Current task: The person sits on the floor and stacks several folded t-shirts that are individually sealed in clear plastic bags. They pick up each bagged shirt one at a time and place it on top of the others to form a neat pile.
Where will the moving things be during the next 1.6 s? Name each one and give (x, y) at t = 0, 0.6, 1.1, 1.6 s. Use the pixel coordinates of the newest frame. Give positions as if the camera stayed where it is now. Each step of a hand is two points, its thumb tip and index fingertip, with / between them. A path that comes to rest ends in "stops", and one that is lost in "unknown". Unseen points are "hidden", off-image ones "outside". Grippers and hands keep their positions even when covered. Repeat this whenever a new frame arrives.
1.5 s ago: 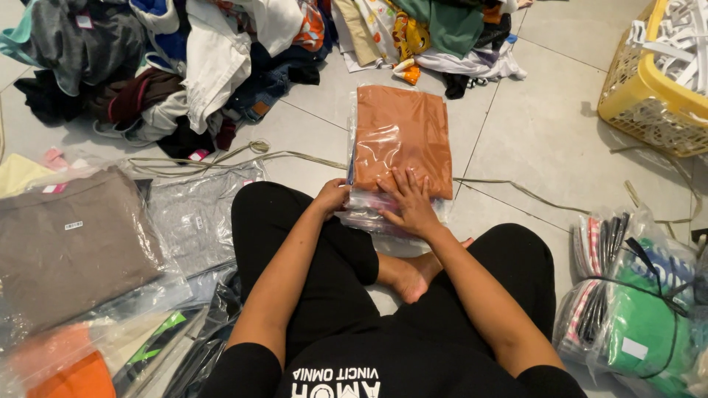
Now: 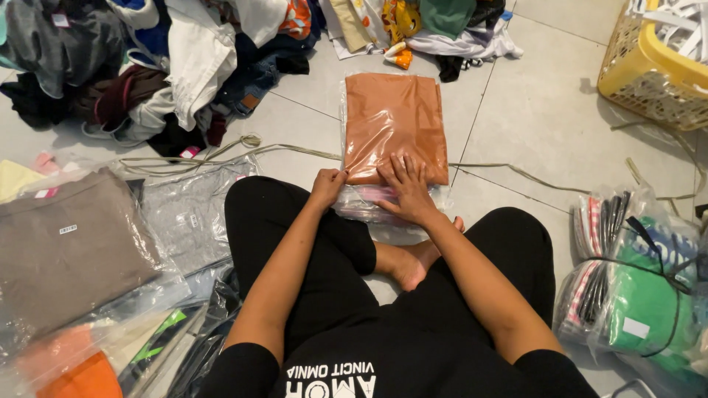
left hand: (346, 172)/(344, 183) (350, 175)/(351, 182) (356, 180)/(347, 181) (359, 183)/(351, 189)
right hand: (375, 203)/(376, 169) (381, 192)/(376, 172) (386, 195)/(392, 158) (359, 218)/(360, 167)

